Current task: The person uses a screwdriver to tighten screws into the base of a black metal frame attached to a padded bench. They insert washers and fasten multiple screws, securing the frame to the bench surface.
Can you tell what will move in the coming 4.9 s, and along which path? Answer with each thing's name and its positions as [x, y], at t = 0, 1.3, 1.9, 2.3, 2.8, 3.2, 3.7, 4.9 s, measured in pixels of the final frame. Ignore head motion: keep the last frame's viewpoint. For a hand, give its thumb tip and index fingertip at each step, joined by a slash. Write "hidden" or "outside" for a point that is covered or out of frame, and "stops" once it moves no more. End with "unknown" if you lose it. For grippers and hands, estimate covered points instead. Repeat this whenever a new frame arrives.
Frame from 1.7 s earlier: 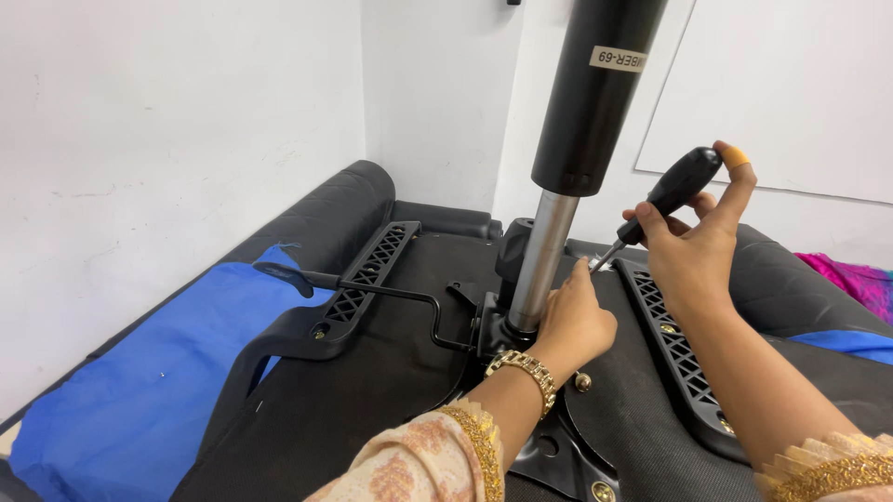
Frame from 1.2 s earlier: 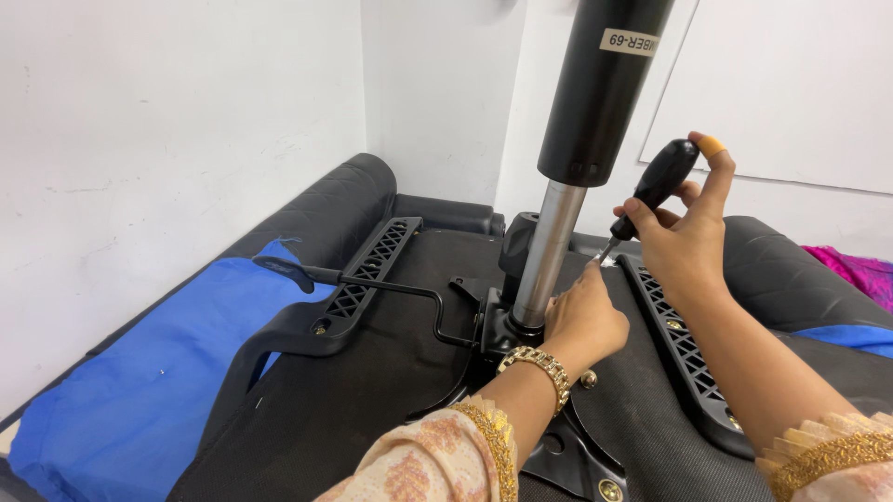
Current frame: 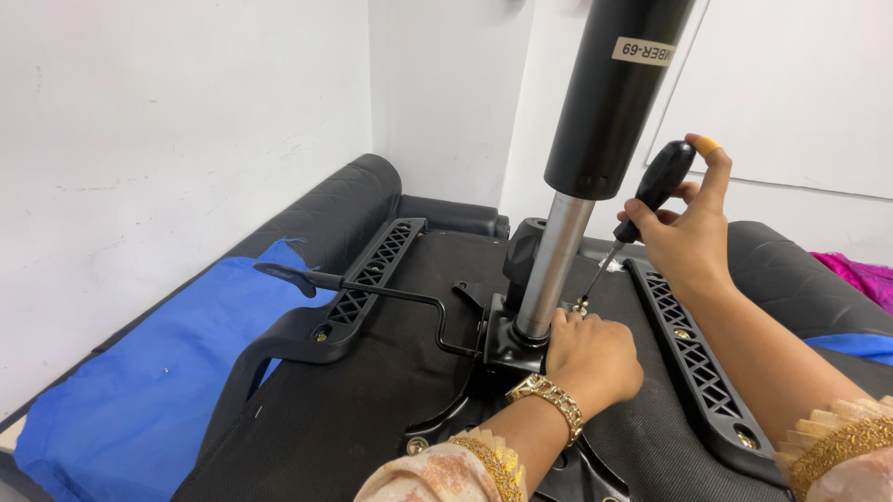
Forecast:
black-handled screwdriver: [632, 222] [611, 222] [609, 224] [608, 226] [606, 221] [607, 218] [593, 218] [602, 224]
brass screw with washer: [580, 305] [568, 301] [562, 299] stops
left hand: [623, 364]/[608, 354] [628, 390]/[612, 357] [620, 387]/[607, 364] [620, 390]/[605, 363] [617, 389]/[604, 366] [622, 392]/[605, 368] [623, 390]/[606, 370] [609, 345]/[607, 297]
right hand: [632, 207]/[692, 139] [625, 156]/[653, 149] [631, 170]/[648, 154] [634, 170]/[647, 160] [627, 162]/[640, 144] [630, 160]/[635, 133] [608, 153]/[604, 131] [619, 175]/[637, 156]

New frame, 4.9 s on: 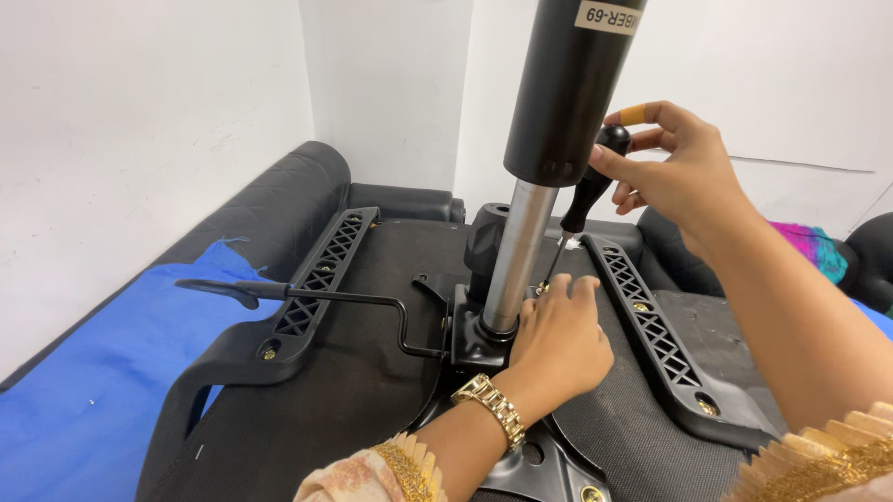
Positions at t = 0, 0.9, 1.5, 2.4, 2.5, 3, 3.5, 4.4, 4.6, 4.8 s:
black-handled screwdriver: [580, 206] [593, 207] [586, 201] [596, 201] [596, 201] [600, 201] [588, 201] [576, 198] stops
brass screw with washer: [543, 289] [562, 297] [562, 295] [564, 293] [565, 294] [567, 291] [563, 292] [548, 287] stops
left hand: [596, 332]/[590, 282] [474, 165]/[482, 173] [585, 160]/[584, 173] [603, 159]/[586, 150] [617, 170]/[591, 157] [623, 175]/[587, 175] [612, 175]/[587, 195] [599, 168]/[585, 181] [595, 176]/[583, 179] [581, 159]/[577, 188]
right hand: [596, 153]/[613, 131] [614, 138]/[626, 116] [605, 133]/[612, 102] [620, 147]/[636, 111] [623, 133]/[627, 109] [620, 137]/[631, 87] [624, 131]/[626, 108] [609, 130]/[611, 101] [610, 136]/[620, 109] [605, 138]/[615, 97]

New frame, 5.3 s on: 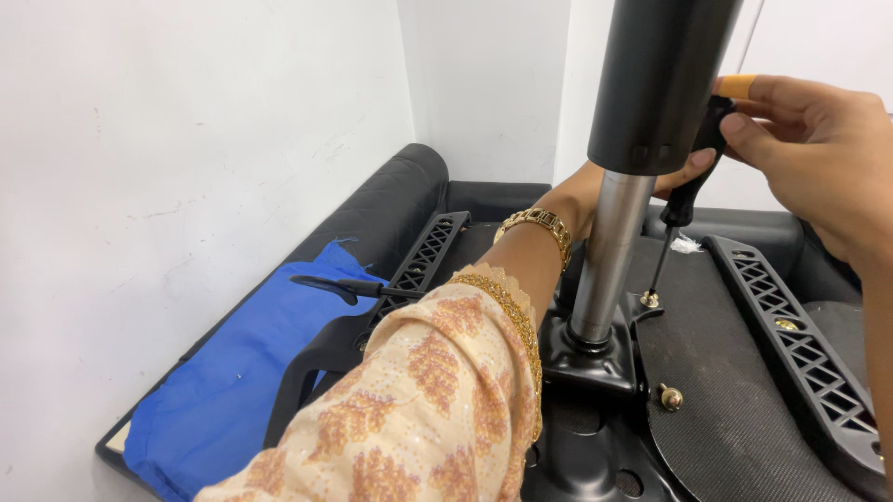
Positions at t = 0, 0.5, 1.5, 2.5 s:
brass screw with washer: [649, 298] [651, 298] [659, 304] [669, 308]
left hand: [730, 165]/[689, 187] [728, 159]/[711, 126] [739, 171]/[699, 167] [741, 176]/[718, 140]
right hand: [729, 118]/[731, 83] [719, 127]/[721, 89] [751, 123]/[750, 92] [739, 120]/[745, 86]

